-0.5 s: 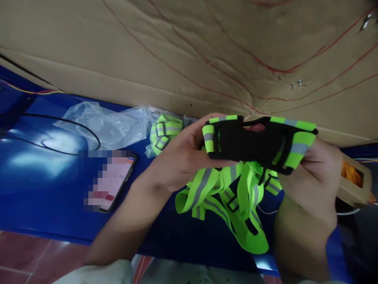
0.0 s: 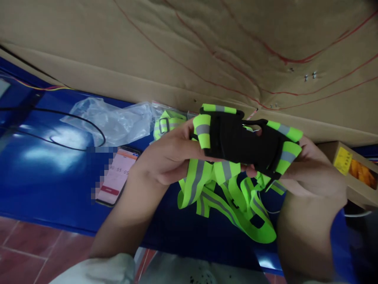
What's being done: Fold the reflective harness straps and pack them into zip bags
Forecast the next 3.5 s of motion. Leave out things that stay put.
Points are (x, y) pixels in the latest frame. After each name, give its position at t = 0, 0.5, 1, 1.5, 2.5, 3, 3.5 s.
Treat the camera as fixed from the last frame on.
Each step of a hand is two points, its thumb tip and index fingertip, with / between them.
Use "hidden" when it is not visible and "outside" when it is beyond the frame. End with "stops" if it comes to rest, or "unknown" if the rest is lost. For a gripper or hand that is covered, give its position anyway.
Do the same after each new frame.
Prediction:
neon green reflective harness: (239, 162) (255, 146) (246, 143) (244, 140) (244, 160) (240, 151) (237, 150)
left hand: (241, 150)/(237, 143) (249, 155)/(249, 127) (250, 145)/(236, 145) (258, 157)/(251, 145) (259, 141)/(273, 130) (260, 142)/(258, 127) (257, 144)/(261, 123)
right hand: (265, 174)/(268, 153) (266, 139)/(281, 109) (254, 135)/(262, 127) unknown

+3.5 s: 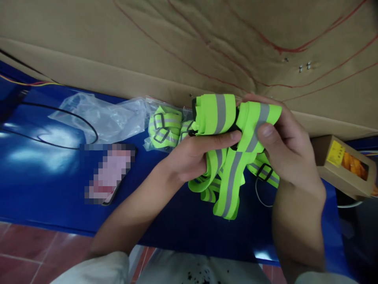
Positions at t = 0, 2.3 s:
right hand: (256, 126)/(247, 100) (261, 148)/(254, 116)

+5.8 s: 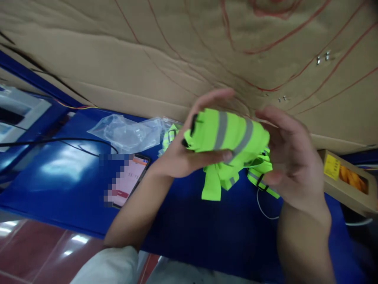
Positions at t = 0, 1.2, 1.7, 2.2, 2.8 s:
neon green reflective harness: hidden (264, 154) (252, 167) (251, 147) (254, 145)
right hand: (256, 170)/(265, 115) (255, 151)/(267, 128) (271, 161)/(260, 142) unknown

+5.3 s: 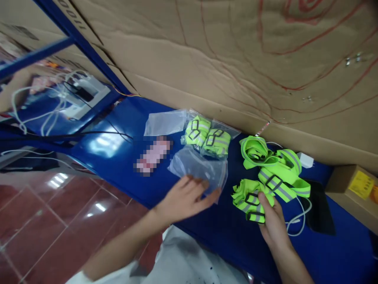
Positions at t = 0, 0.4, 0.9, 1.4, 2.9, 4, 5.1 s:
neon green reflective harness: (252, 200) (256, 196) (249, 205) (250, 211) (240, 217) (211, 202) (212, 207)
clear plastic zip bag: (198, 170) (202, 186) (206, 191) (208, 200) (209, 202) (214, 203) (215, 206)
left hand: (201, 190)/(212, 185) (220, 222)/(231, 182) (230, 221)/(237, 185) (242, 231)/(252, 196) (241, 221)/(260, 192) (246, 222)/(245, 183) (210, 182)/(210, 162)
right hand: (258, 191)/(255, 187) (260, 191)/(262, 187) (245, 198)/(249, 189) (248, 203)/(249, 192) (243, 209)/(235, 205) (249, 219)/(235, 214) (239, 210)/(233, 211)

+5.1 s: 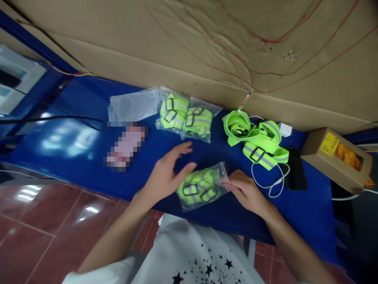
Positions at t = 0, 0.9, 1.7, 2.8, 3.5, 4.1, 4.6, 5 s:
neon green reflective harness: (199, 188) (198, 179) (202, 180) (206, 181) (211, 178) (212, 181) (214, 179) (215, 183)
clear plastic zip bag: (202, 187) (202, 176) (207, 178) (208, 178) (214, 175) (214, 178) (217, 176) (217, 179)
left hand: (193, 164)/(191, 143) (219, 159)/(223, 149) (222, 164)/(225, 160) (222, 154)/(227, 161) (219, 149)/(225, 155) (221, 152)/(227, 158) (218, 150)/(228, 155) (221, 155)/(231, 159)
right hand: (225, 186)/(220, 188) (232, 180)/(229, 178) (238, 172)/(234, 177) (231, 176)/(234, 180) (239, 171)/(242, 175) (238, 171)/(239, 174) (241, 171)/(243, 173) (240, 175)/(242, 177)

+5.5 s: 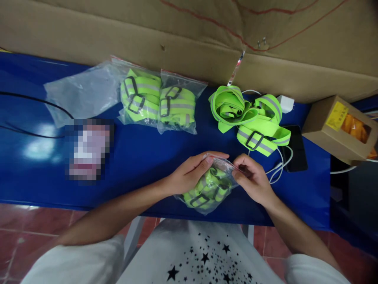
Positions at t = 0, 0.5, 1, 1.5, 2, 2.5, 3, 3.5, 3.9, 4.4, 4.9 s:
neon green reflective harness: (207, 189) (207, 192) (207, 193) (208, 199) (207, 205) (206, 205) (207, 201) (206, 201) (206, 201) (206, 195) (219, 151)
clear plastic zip bag: (208, 185) (208, 188) (208, 190) (209, 194) (209, 199) (209, 200) (208, 199) (208, 199) (207, 199) (208, 191) (226, 147)
left hand: (214, 158)/(227, 156) (218, 163)/(224, 152) (220, 168)/(221, 168) (226, 191)/(226, 175) (227, 202)/(222, 187) (229, 201)/(225, 186) (221, 170)/(218, 173) (222, 174)/(219, 175) (221, 174)/(220, 176) (220, 172)/(222, 167) (194, 164)/(199, 134)
right hand: (232, 170)/(236, 174) (231, 170)/(234, 174) (230, 172)/(232, 174) (227, 175)/(229, 176) (225, 179)/(225, 180) (226, 179)/(228, 180) (225, 178)/(223, 177) (224, 180)/(226, 182) (222, 180)/(223, 180) (230, 177)/(230, 179) (267, 150)/(257, 142)

